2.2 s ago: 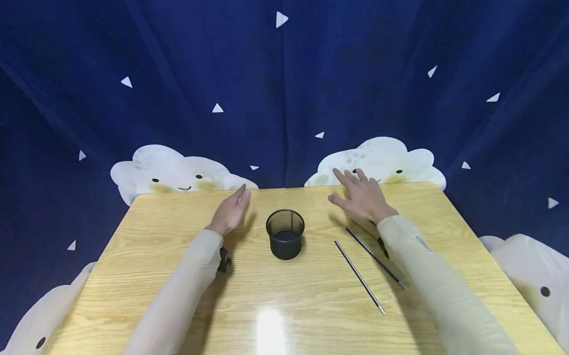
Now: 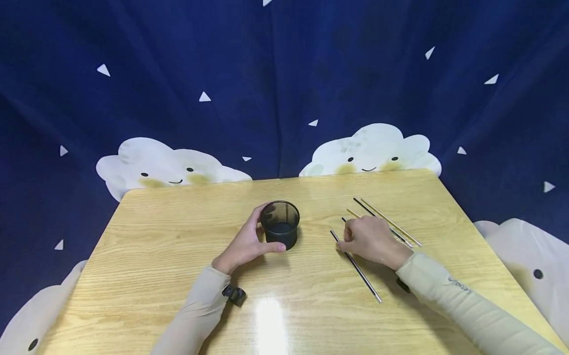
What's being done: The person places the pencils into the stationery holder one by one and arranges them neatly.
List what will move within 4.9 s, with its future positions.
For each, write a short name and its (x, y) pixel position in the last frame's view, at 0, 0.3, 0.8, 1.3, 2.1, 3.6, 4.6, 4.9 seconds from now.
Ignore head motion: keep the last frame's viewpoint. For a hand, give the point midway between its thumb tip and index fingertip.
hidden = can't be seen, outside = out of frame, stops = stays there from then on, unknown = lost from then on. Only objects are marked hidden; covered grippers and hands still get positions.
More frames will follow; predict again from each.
dark blue pencil: (356, 266) (356, 266) (355, 266) (355, 265) (349, 249) (310, 201) (287, 184) (284, 186)
right hand: (346, 244) (347, 249) (348, 251) (346, 251) (344, 236) (312, 190) (292, 176) (288, 178)

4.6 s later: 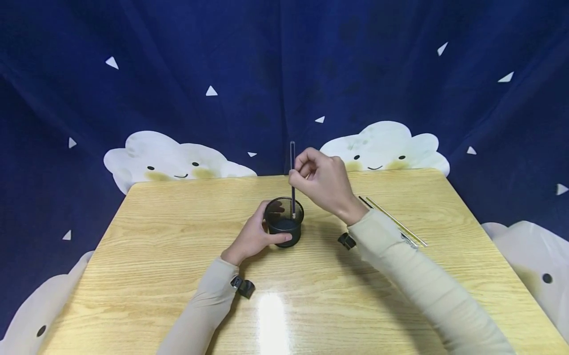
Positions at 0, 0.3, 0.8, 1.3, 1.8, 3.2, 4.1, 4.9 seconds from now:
dark blue pencil: (293, 180) (290, 182) (285, 191) (282, 197) (281, 203) (278, 206) stops
right hand: (298, 173) (294, 174) (288, 184) (285, 190) (283, 196) (280, 199) (275, 201) (276, 203)

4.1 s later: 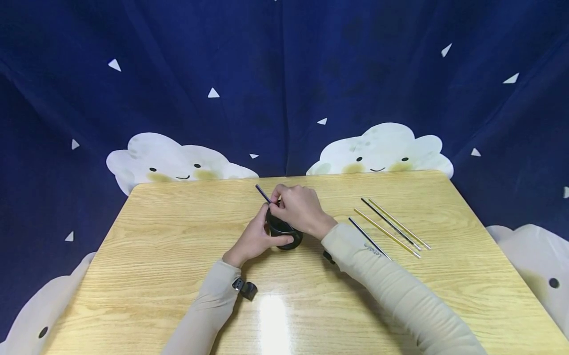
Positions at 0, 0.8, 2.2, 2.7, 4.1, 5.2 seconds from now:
right hand: (277, 203) (278, 205) (318, 195) (343, 203) (367, 225) (364, 231)

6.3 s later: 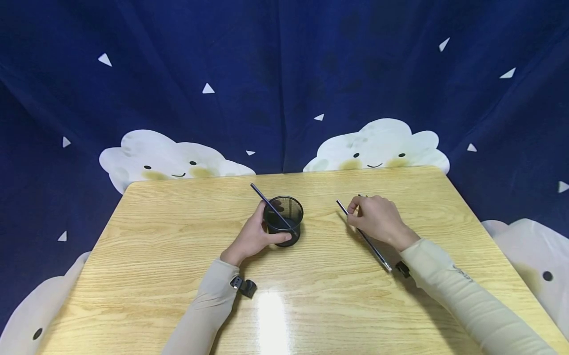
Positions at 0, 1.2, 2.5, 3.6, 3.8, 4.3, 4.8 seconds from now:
dark blue pencil: (364, 236) (336, 213) (305, 195) (287, 179) (287, 177) (282, 180) (281, 187)
right hand: (353, 215) (330, 192) (302, 177) (287, 166) (287, 163) (282, 166) (280, 174)

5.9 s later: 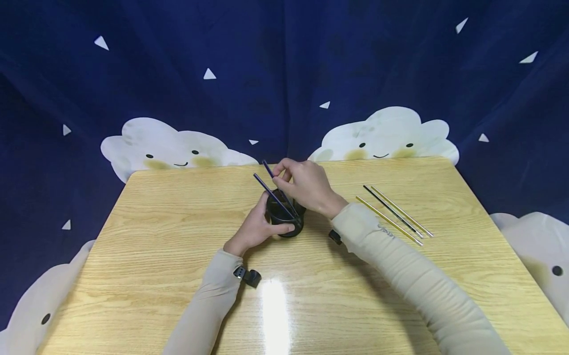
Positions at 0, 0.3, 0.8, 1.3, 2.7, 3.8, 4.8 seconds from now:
right hand: (278, 177) (278, 178) (276, 180) (274, 181) (277, 184) (315, 173) (349, 184)

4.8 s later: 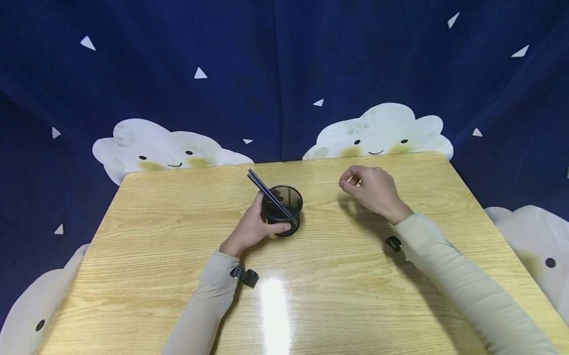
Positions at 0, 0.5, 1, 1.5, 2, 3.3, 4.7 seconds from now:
yellow pencil: (384, 218) (384, 218) (384, 218) (384, 218) (384, 218) (382, 218) (358, 199)
right hand: (344, 181) (358, 190) (366, 196) (371, 201) (372, 204) (369, 205) (350, 183)

